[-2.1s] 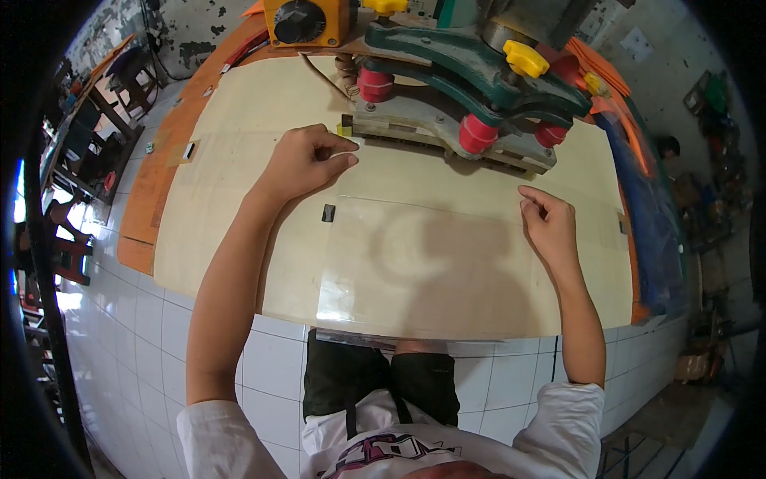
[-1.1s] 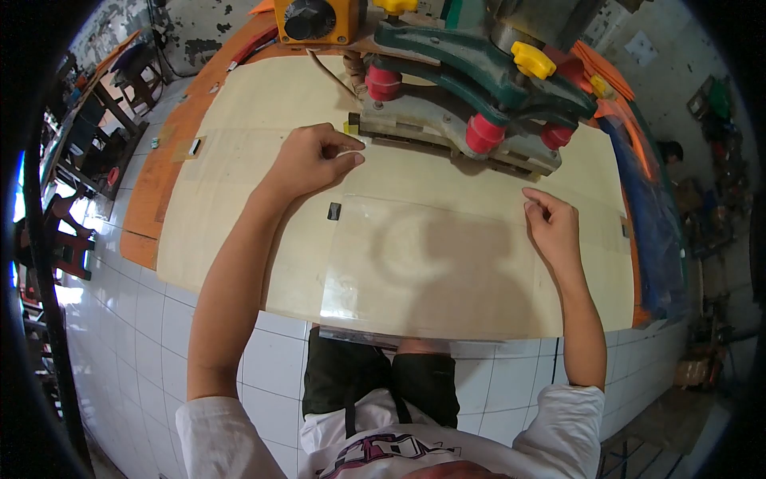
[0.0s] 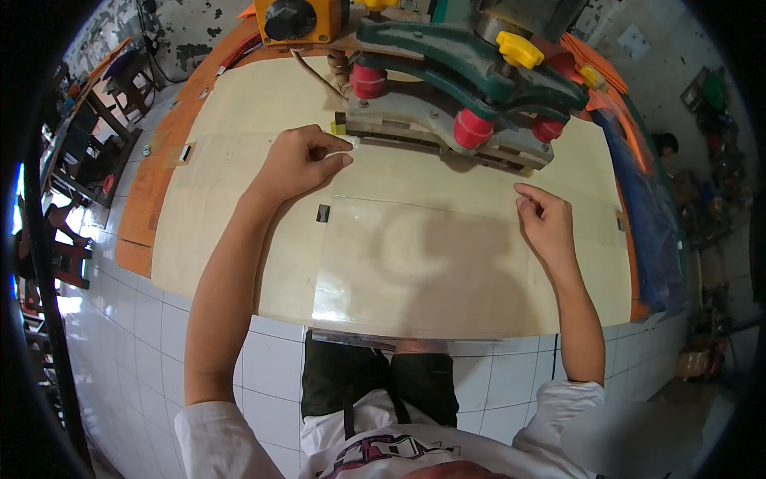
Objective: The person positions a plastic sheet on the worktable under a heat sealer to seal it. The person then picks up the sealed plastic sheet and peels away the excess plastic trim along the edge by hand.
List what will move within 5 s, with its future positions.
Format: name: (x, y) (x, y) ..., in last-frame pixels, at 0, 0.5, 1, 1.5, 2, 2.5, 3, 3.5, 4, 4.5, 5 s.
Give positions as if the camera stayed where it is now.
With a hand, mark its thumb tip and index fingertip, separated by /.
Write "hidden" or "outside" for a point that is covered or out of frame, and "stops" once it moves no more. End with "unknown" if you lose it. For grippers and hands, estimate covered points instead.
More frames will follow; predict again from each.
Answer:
left hand: (345, 161)/(345, 148) (345, 161)/(345, 148) (344, 161)/(344, 148) (325, 133)/(322, 132) (312, 119)/(308, 119) (296, 110)/(295, 110) (273, 98)/(271, 101) (191, 217)/(199, 248) (191, 218)/(199, 253) stops
right hand: (522, 201)/(519, 188) (522, 200)/(519, 188) (524, 199)/(522, 186) (526, 199)/(523, 193) (534, 195)/(530, 195) (585, 191)/(578, 193) (643, 202)/(638, 201) (625, 278)/(621, 281) (615, 275)/(610, 277) stops

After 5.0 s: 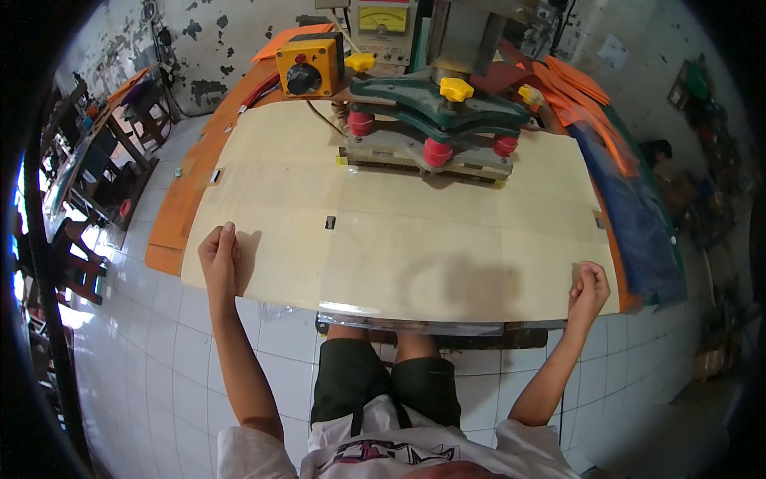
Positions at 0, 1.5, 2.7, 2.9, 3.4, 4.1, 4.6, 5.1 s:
left hand: (228, 222)/(230, 251) (228, 222)/(232, 250) (230, 225)/(234, 253) (231, 227)/(236, 254) (281, 216)/(274, 223) (340, 186)/(324, 173) (339, 187)/(326, 169) (337, 188)/(327, 167)
right hand: (586, 263)/(583, 265) (587, 263)/(583, 264) (588, 264)/(583, 266) (585, 266)/(580, 267) (591, 245)/(589, 245) (586, 227)/(602, 223) (636, 319)/(642, 308) (623, 211)/(631, 205)

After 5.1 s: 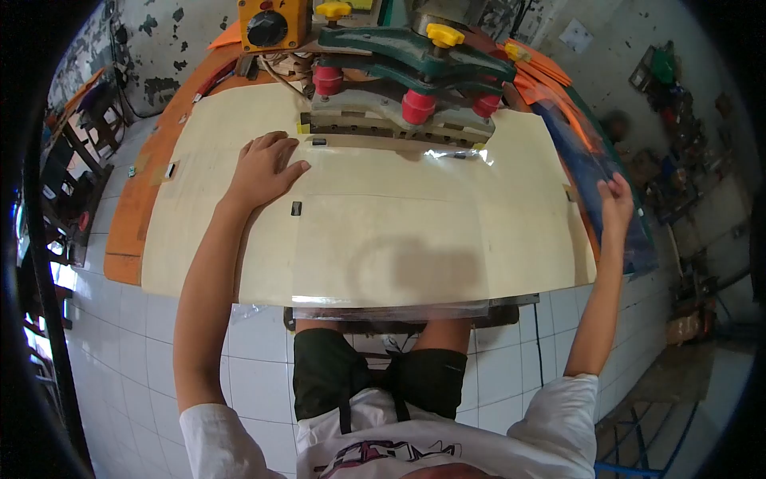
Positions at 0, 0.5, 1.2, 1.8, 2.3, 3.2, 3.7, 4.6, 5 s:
clear plastic sheet: (395, 226) (391, 230) (390, 229) (401, 235) (419, 241) (423, 266) (414, 258) (395, 269) (397, 265)
left hand: (302, 165)/(289, 144) (304, 162)/(289, 142) (305, 160)/(293, 152) (316, 153)/(311, 151) (319, 164)/(305, 176) (279, 207)/(275, 238) (258, 198)/(250, 235) (215, 193)/(202, 210) (216, 190)/(208, 214)
right hand: (602, 178)/(608, 173) (491, 184)/(500, 158) (491, 184)/(495, 180) (545, 212)/(545, 207) (582, 215)/(582, 223) (616, 237)/(608, 262) (613, 240)/(605, 266) (582, 272)/(572, 289) (581, 257)/(574, 276)

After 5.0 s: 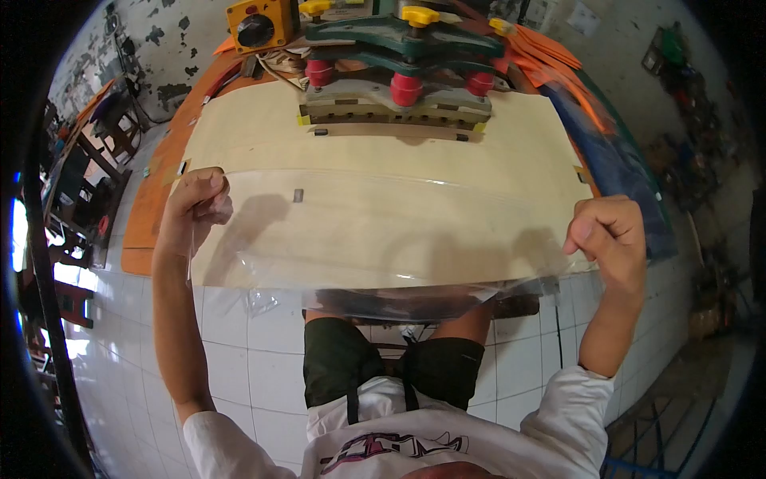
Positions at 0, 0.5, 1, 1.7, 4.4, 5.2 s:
clear plastic sheet: (389, 243) (424, 239) (382, 271) (378, 300) hidden (341, 264)
left hand: (215, 178)/(210, 201) (306, 197)/(305, 221) (331, 216)/(327, 235) (355, 249)/(351, 271) unknown
right hand: (575, 225)/(572, 250) (559, 161)/(562, 149) (383, 208)/(381, 196) (398, 242)/(407, 251) unknown

